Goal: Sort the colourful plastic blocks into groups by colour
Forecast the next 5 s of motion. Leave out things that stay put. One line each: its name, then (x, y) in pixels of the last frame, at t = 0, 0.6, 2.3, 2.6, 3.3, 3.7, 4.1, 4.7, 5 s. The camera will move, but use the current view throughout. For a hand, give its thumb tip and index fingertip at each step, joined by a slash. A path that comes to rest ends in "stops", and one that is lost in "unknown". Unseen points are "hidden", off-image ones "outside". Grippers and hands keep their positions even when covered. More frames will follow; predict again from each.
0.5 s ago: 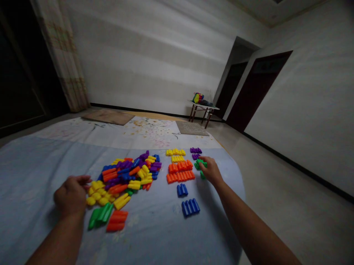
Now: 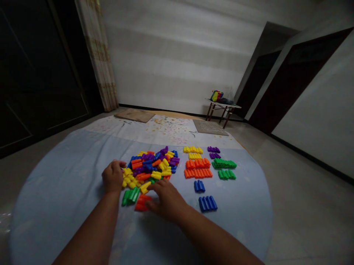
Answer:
orange plastic block: (143, 203) (161, 197) (170, 188) (207, 157) (204, 160) stops
yellow plastic block: (166, 173) (166, 173) (166, 173) (166, 173) (166, 173) (166, 173) (166, 173) (169, 183) (181, 163)
right hand: (146, 205)/(146, 190) (165, 205)/(158, 194) (172, 197)/(170, 179) (208, 160)/(204, 150) (208, 161)/(202, 153) (175, 176)/(169, 169) (171, 175)/(167, 173) (170, 188)/(170, 179) (184, 169)/(179, 159)

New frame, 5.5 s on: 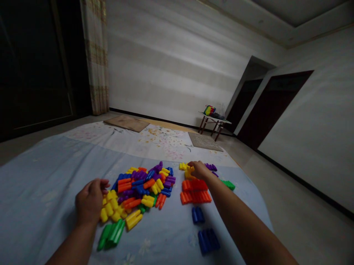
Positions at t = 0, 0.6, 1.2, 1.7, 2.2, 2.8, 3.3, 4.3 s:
yellow plastic block: (189, 173) (182, 174) stops
purple plastic block: (170, 180) (170, 180) (171, 179) (177, 187) (175, 205) (201, 165) (204, 171) (209, 174)
right hand: (193, 174)/(187, 165) (185, 180)/(180, 169) (174, 183)/(171, 174) (175, 193)/(175, 182) (174, 215)/(173, 196) (202, 172)/(198, 160) (206, 176)/(202, 171) (172, 188)/(168, 183)

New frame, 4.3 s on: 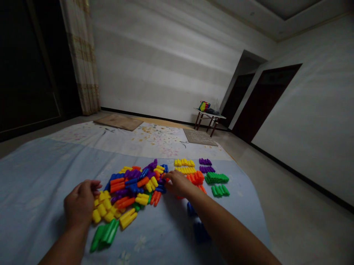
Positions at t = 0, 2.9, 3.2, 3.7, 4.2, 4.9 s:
yellow plastic block: (152, 184) (152, 184) (152, 184) (150, 190) (158, 214) (174, 181)
right hand: (167, 185)/(162, 180) (191, 161)/(186, 157) (168, 187)/(163, 183) (156, 192)/(152, 185) (168, 214)/(159, 207) (176, 188)/(169, 176)

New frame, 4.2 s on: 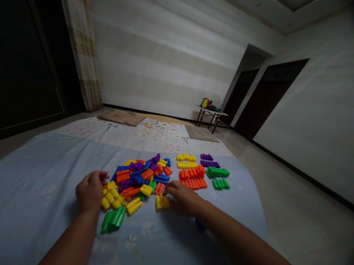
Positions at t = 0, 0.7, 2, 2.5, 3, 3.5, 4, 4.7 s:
yellow plastic block: (162, 202) (176, 173) hidden hidden hidden hidden hidden hidden
yellow plastic block: (146, 190) (146, 190) (146, 190) (146, 191) (157, 206) (157, 207) (180, 168) (193, 160)
right hand: (171, 203)/(162, 197) (178, 180)/(172, 168) (181, 159)/(176, 154) (148, 202)/(145, 189) (158, 219)/(156, 203) (160, 215)/(151, 203) (181, 175)/(175, 162) (196, 165)/(190, 157)

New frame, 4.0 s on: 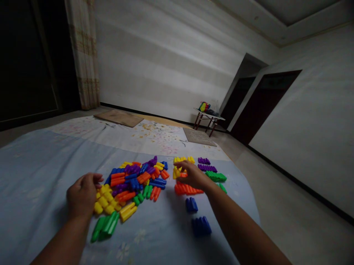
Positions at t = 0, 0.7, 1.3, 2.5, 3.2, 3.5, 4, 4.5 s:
yellow plastic block: (178, 172) (191, 163) (191, 166) stops
orange plastic block: (144, 177) (144, 177) (144, 177) (143, 180) (151, 199) (155, 198) (165, 191) (176, 184)
purple plastic block: hidden hidden hidden hidden (144, 215) (144, 215) (157, 198) (157, 193)
left hand: (95, 177)/(101, 177) (94, 177)/(101, 177) (95, 177)/(101, 177) (93, 178)/(101, 178) (89, 178)/(98, 178) (98, 176)/(105, 179) (154, 188)/(155, 188) (158, 193)/(156, 188)
right hand: (179, 180)/(174, 166) (194, 169)/(188, 161) (196, 168)/(189, 166) (144, 184)/(143, 177) (155, 200)/(155, 206) (156, 202)/(156, 203) (168, 196)/(164, 195) (177, 190)/(173, 187)

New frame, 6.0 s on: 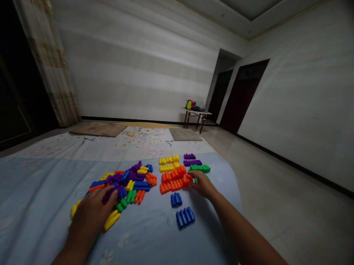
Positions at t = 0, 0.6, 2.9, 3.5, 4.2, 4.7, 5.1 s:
purple plastic block: (111, 194) (107, 196) (198, 161) (197, 161) stops
orange plastic block: (152, 180) (152, 180) (152, 180) (152, 180) (153, 184) (149, 207) (150, 205)
right hand: (192, 182)/(187, 174) (189, 184)/(182, 177) (202, 164)/(197, 158) (180, 159)/(175, 156) (155, 190)/(149, 181) (150, 212)/(151, 203) (145, 215)/(153, 201)

